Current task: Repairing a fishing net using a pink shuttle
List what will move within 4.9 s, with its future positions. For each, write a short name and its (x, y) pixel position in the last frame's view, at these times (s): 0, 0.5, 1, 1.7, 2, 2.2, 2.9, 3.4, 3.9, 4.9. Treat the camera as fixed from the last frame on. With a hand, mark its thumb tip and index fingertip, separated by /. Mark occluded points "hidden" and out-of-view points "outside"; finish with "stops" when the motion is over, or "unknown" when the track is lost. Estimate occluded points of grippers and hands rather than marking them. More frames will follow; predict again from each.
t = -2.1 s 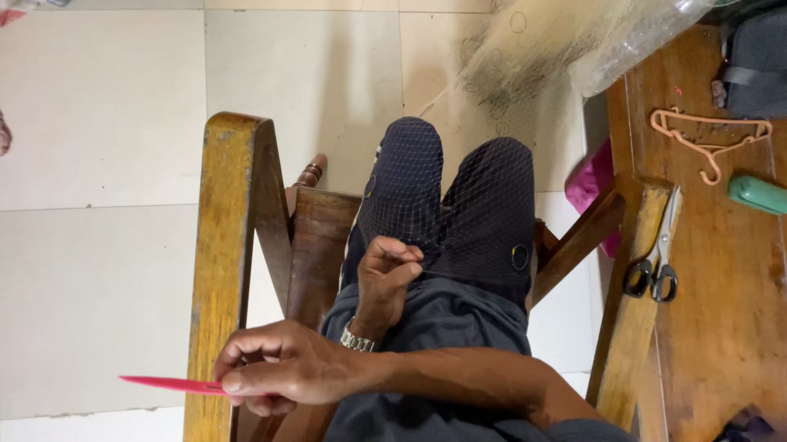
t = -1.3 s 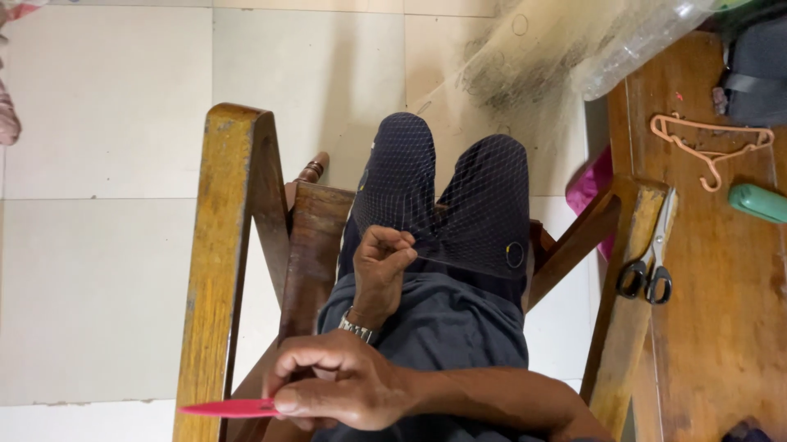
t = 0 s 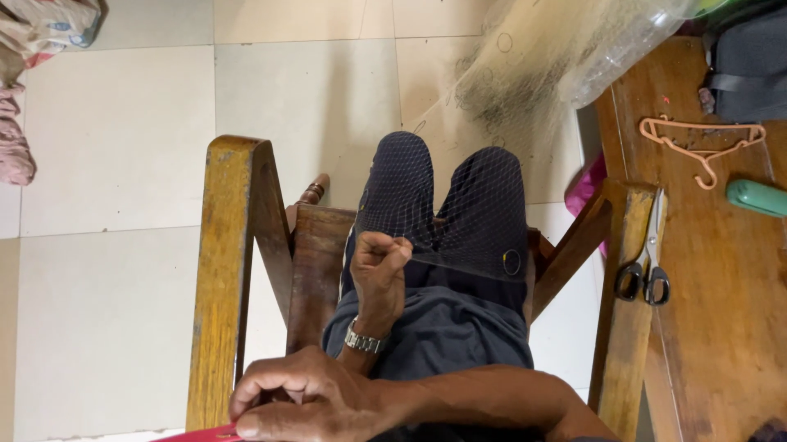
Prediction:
pink netting shuttle: (215, 435) (277, 288) (393, 305) (480, 318) (464, 352) (453, 362) (378, 370) (370, 366) (346, 357) (436, 266)
left hand: (407, 250)/(387, 244) (425, 268)/(409, 255) (411, 270)/(396, 250) (409, 262)/(403, 256) (414, 254)/(413, 251) (412, 256)/(407, 252) (418, 260)/(410, 256) (418, 259)/(407, 260) stops
right hand: (242, 424)/(234, 423) (315, 256)/(312, 270) (346, 413)/(317, 415) (481, 325)/(465, 301) (471, 353)/(447, 329) (460, 362)/(436, 335) (400, 358)/(389, 351) (388, 354)/(365, 327) (365, 345)/(362, 341) (459, 268)/(447, 259)

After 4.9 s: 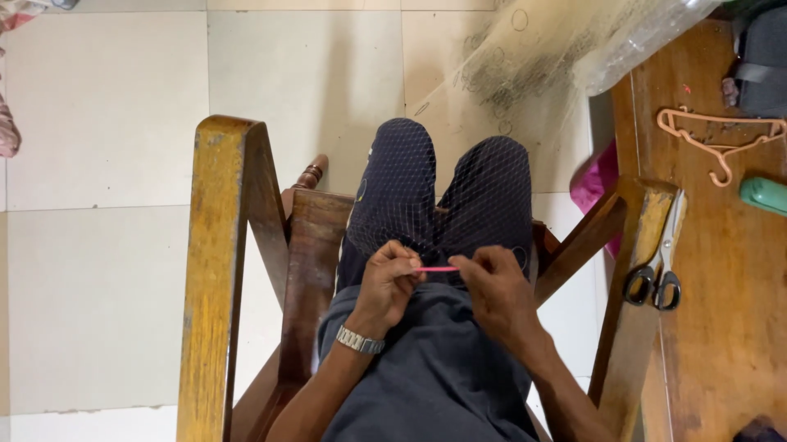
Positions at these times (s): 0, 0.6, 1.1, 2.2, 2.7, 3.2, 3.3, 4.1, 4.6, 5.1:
pink netting shuttle: (443, 269) (453, 263) (452, 254) (439, 204) (460, 305) (487, 429) outside (476, 436) outside (475, 437)
fine mesh fishing net: (470, 165) (477, 164) (479, 163) (475, 164) (491, 165) (484, 166) stops
left hand: (420, 263)/(406, 259) (426, 262)/(413, 259) (430, 265)/(418, 264) (441, 260)/(431, 256) (444, 265)/(429, 263) (435, 270)/(424, 261) (426, 253)/(429, 254) (425, 231)/(428, 235) (421, 231)/(424, 234) (405, 244)/(402, 246)
right hand: (467, 272)/(455, 263) (472, 269)/(464, 258) (472, 254)/(463, 249) (437, 212)/(424, 208) outside outside outside (487, 435)/outside (485, 435)/outside (490, 435)/(457, 427)

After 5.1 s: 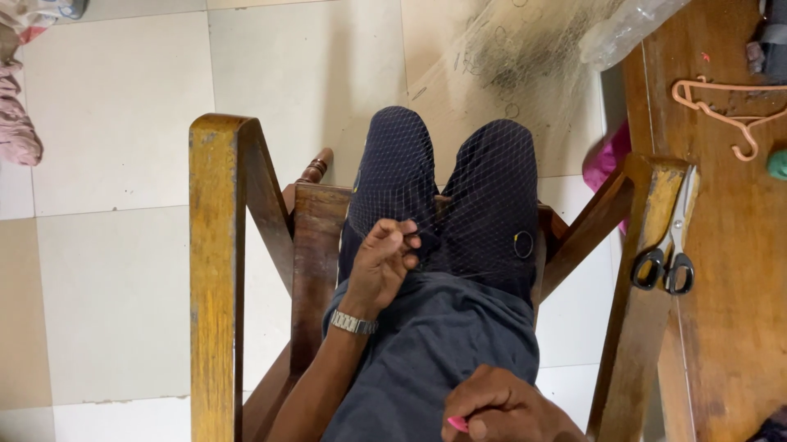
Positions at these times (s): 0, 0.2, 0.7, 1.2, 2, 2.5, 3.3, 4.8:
pink netting shuttle: (460, 424) (454, 413) (453, 405) (507, 386) (477, 424) outside (173, 378) (418, 235)
left hand: (398, 233)/(395, 236) (399, 236)/(393, 236) (411, 244)/(400, 243) (406, 244)/(397, 238) (411, 251)/(412, 248) (420, 253)/(417, 250) (415, 252)/(416, 249) (415, 236)/(423, 244)
right hand: (476, 422)/(443, 414) (466, 409)/(435, 414) (466, 404)/(440, 415) (515, 394)/(486, 391) (485, 427)/(458, 433) (484, 440)/outside (206, 388)/(184, 379) (432, 234)/(429, 220)

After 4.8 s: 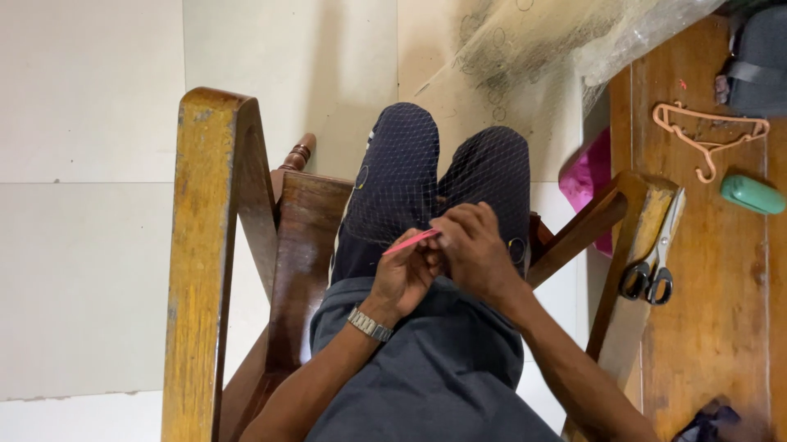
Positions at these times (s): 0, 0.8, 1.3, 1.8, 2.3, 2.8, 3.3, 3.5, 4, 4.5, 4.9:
pink netting shuttle: (421, 237) (460, 430) (522, 426) (546, 428) (536, 412) (490, 244) (470, 222) (471, 221) (426, 255) (426, 256) (441, 249)
fine mesh fishing net: (469, 153) (476, 157) (484, 156) (491, 155) (489, 155) stops
left hand: (415, 236)/(423, 246) (417, 234)/(422, 244) (434, 223)/(442, 230) (428, 233)/(429, 238) (440, 252)/(427, 248) (435, 257)/(422, 241) (430, 260)/(421, 239) (427, 259)/(419, 238) (424, 264)/(417, 245) (431, 266)/(423, 249) (434, 264)/(425, 247)
right hand: (436, 237)/(433, 222) (466, 420)/(443, 412) (531, 410)/(495, 413) (540, 432)/(519, 434) (535, 420)/(512, 424) (510, 248)/(498, 243) (487, 220)/(477, 218) (470, 224)/(467, 221) (430, 252)/(421, 240) (432, 252)/(429, 246) (432, 257)/(420, 239)

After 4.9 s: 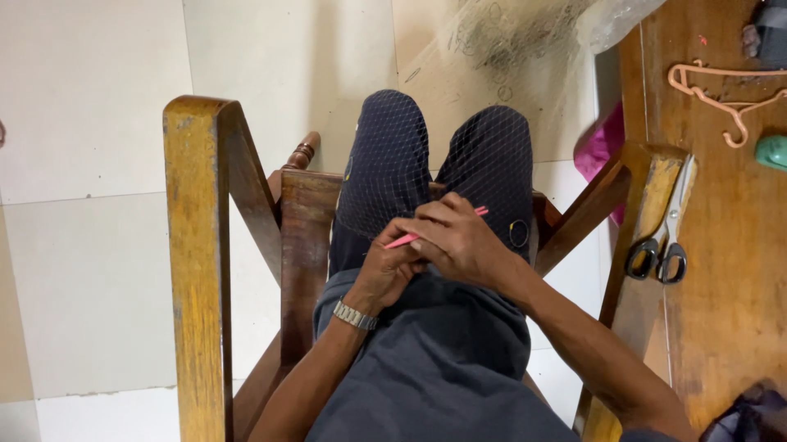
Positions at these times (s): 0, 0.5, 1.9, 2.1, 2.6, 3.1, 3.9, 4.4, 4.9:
pink netting shuttle: (418, 235) (407, 392) (237, 403) (339, 339) (457, 246) (450, 243) (417, 230) (456, 248) (434, 237)
right hand: (409, 244)/(397, 226) (401, 388)/(387, 389) (267, 405)/(258, 398) (251, 415)/(241, 409) (472, 248)/(466, 238) (463, 247)/(459, 240) (437, 236)/(433, 225) (468, 251)/(472, 238) (450, 243)/(448, 232)

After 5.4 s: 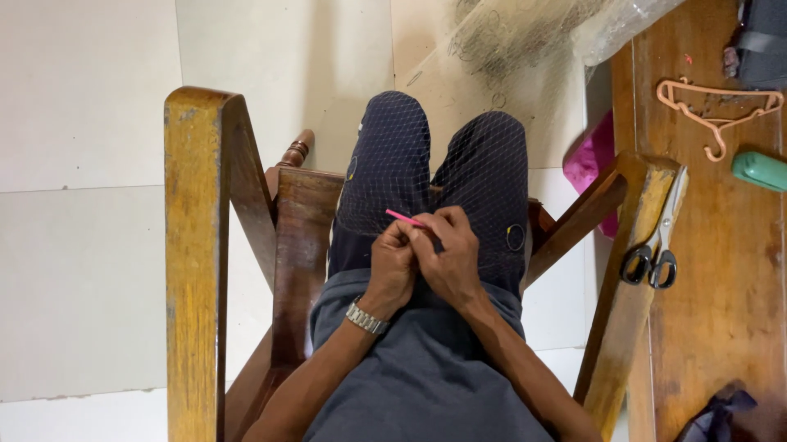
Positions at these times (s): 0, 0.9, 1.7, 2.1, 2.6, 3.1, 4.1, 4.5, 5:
pink netting shuttle: (412, 221) (463, 224) (431, 254) (582, 370) outside outside (238, 369) (415, 178) (458, 239)
left hand: (430, 237)/(415, 239) (433, 234)/(413, 232) (433, 234)/(414, 234) (436, 236)/(415, 238) (433, 247)/(412, 246) (429, 253)/(407, 249) (419, 243)/(405, 243) (413, 235)/(401, 237) (412, 223)/(403, 230)
right hand: (413, 228)/(415, 217) (473, 226)/(470, 220) (431, 254)/(426, 244) (560, 370)/(535, 374) outside outside (262, 380)/(239, 375) (432, 188)/(418, 182) (470, 244)/(465, 236)

